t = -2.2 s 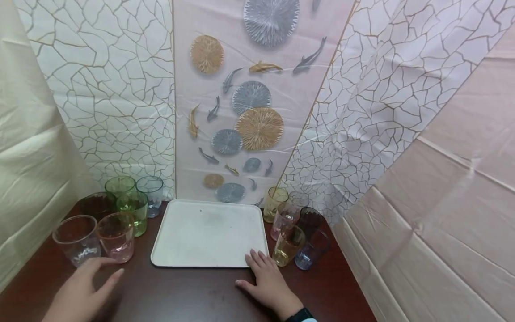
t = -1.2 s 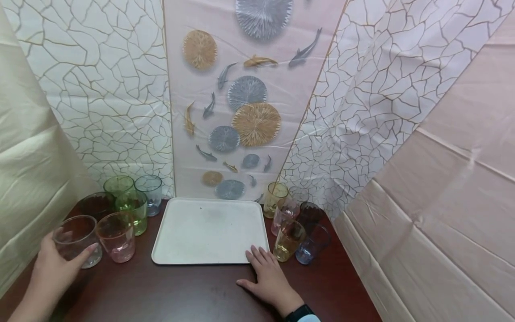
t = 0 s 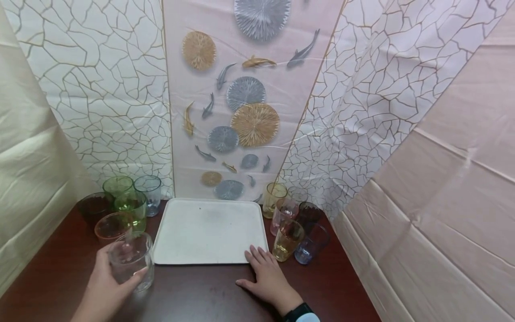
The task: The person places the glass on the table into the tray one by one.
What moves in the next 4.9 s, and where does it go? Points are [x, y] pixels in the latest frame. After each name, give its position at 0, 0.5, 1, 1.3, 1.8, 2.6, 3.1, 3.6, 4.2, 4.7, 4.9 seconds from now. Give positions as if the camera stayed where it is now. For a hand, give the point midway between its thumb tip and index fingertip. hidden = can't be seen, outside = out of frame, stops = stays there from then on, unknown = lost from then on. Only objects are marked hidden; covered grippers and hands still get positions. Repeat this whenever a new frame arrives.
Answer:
clear glass: [134, 261] [157, 228] [170, 207] [175, 196] [178, 186] [180, 192] stops
left hand: [141, 254] [163, 225] [176, 201] [179, 189] [183, 180] [184, 185] [184, 186] [185, 189] [181, 204] [168, 243] [156, 251]

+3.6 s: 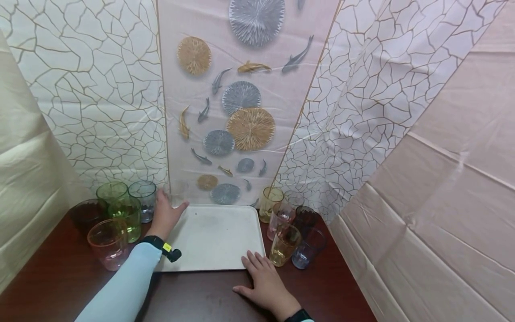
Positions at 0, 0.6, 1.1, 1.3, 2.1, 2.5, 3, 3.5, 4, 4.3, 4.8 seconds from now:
pink glass: [109, 245] [109, 245] [109, 245] [109, 245] [109, 245] [109, 244] [109, 244] [117, 240] [142, 222] [156, 207] [167, 204]
left hand: [180, 193] [176, 209] [163, 249] [151, 258] [104, 243] [114, 234] [117, 233] [125, 228] [150, 212] [163, 200] [173, 196]

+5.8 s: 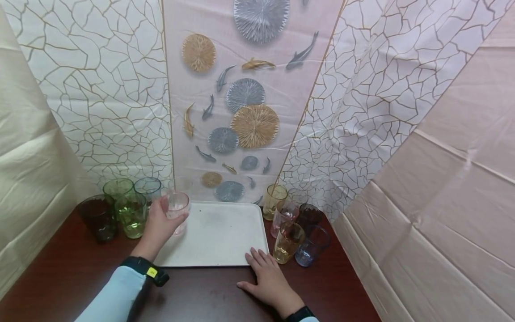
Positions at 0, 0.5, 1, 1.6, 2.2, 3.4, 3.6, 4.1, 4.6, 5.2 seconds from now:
dark gray glass: [99, 218] [99, 218] [99, 218] [99, 218] [99, 218] [98, 218] [98, 218] [92, 222] [95, 221] [130, 220]
left hand: [181, 205] [182, 206] [181, 206] [177, 210] [151, 223] [100, 212] [101, 213] [95, 216] [106, 219] [137, 216]

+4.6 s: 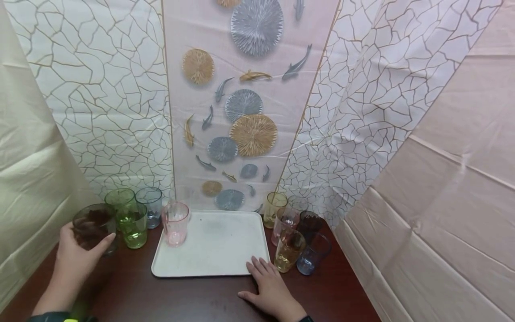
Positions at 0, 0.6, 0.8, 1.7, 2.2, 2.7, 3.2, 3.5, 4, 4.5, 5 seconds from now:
dark gray glass: [97, 230] [131, 228] [146, 229] [168, 247] stops
left hand: [108, 228] [138, 224] [152, 227] [173, 245] [174, 246] [173, 248] [174, 254] [175, 255] unknown

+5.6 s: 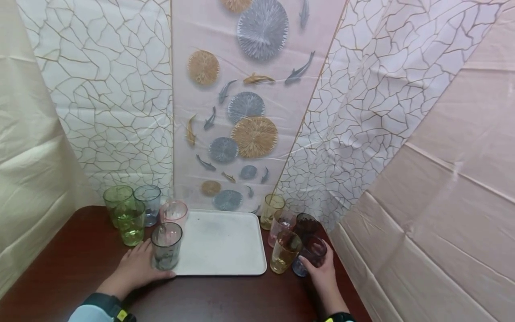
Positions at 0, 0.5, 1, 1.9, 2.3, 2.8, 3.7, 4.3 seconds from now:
blue glass: [309, 256] [310, 259] [309, 275] [242, 253] [222, 233] [207, 214] [205, 207] [203, 207]
right hand: [316, 246] [316, 249] [312, 262] [246, 242] [226, 221] [214, 204] [212, 198] [210, 197]

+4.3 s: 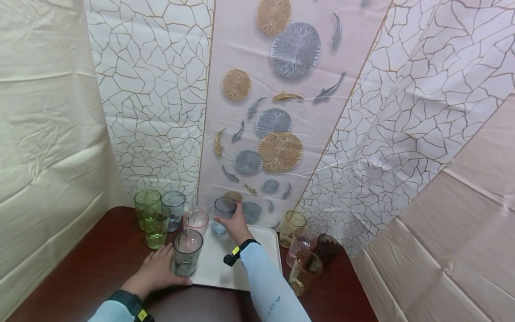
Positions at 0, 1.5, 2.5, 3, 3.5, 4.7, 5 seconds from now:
amber glass: [305, 273] [305, 273] [304, 274] [303, 273] [303, 273] [242, 232] [231, 226]
right hand: [231, 207] [278, 284] [315, 271] [307, 266] [307, 264] [247, 223] [236, 217]

